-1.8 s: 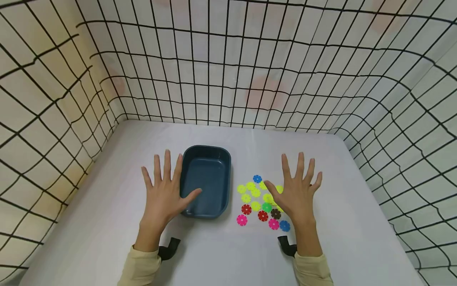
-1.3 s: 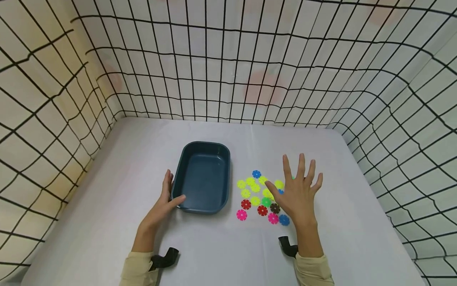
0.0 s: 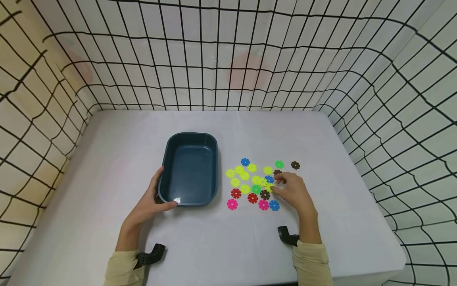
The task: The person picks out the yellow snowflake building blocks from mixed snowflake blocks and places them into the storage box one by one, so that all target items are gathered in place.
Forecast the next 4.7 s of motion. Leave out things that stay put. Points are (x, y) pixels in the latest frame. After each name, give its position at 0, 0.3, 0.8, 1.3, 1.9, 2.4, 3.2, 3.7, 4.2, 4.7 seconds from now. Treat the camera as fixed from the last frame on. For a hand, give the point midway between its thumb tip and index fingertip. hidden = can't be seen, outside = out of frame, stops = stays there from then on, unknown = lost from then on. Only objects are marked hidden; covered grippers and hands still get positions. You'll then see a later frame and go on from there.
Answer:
yellow snowflake block: (270, 188) (270, 188) (270, 186) (270, 185) (265, 183) (243, 176) (200, 147) (178, 144) (179, 150) (181, 155)
right hand: (276, 184) (274, 187) (272, 188) (273, 188) (268, 185) (245, 175) (207, 149) (184, 145) (184, 150) (185, 154)

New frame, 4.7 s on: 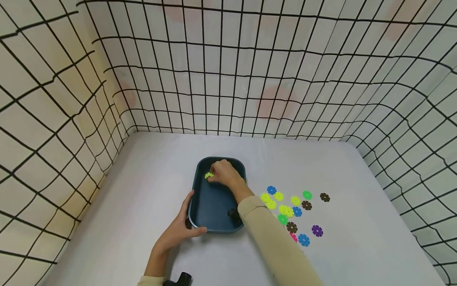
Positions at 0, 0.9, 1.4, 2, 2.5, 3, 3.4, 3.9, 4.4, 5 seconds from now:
right hand: (212, 175) (209, 171) (220, 164) (258, 173) (287, 192) (293, 207) (292, 210) stops

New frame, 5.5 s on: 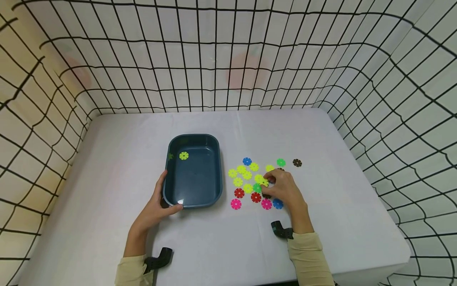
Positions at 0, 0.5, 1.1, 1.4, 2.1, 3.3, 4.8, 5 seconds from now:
yellow snowflake block: (264, 182) (262, 180) (254, 172) (247, 168) (222, 158) (180, 148) (181, 157) (182, 157)
right hand: (266, 183) (263, 180) (256, 173) (249, 168) (225, 159) (184, 150) (185, 157) (185, 158)

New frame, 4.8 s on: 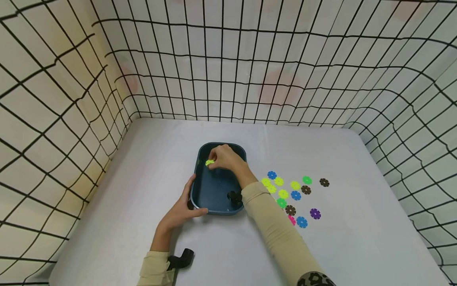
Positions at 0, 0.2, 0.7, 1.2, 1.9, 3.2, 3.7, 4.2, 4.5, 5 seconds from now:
right hand: (213, 163) (213, 164) (211, 165) (210, 163) (211, 157) (252, 168) (268, 182) (274, 186) (274, 193) (274, 201)

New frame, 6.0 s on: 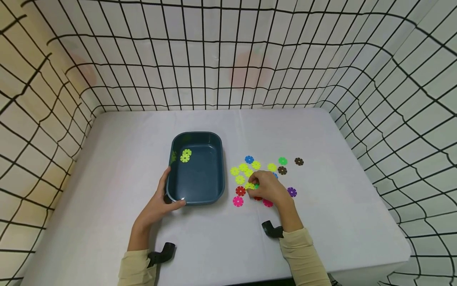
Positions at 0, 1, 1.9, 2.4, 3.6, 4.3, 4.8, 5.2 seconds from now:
yellow snowflake block: (250, 186) (247, 182) (235, 169) (219, 155) (185, 145) (182, 150) (181, 153) (182, 156)
right hand: (252, 188) (247, 184) (236, 170) (222, 156) (189, 146) (185, 151) (184, 153) (185, 156)

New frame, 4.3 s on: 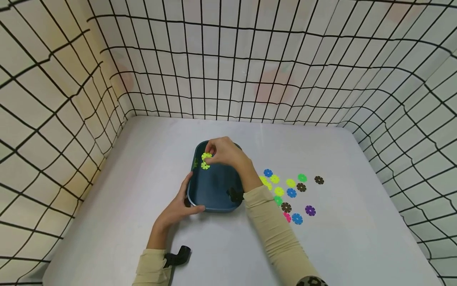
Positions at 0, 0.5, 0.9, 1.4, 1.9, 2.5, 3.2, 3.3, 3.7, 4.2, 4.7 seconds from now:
yellow snowflake block: (206, 156) (205, 159) (205, 162) (206, 165) (206, 168) stops
right hand: (209, 157) (208, 159) (207, 163) (209, 165) (208, 167) (207, 166) (218, 159) (223, 158) (241, 159) (249, 162) (256, 171)

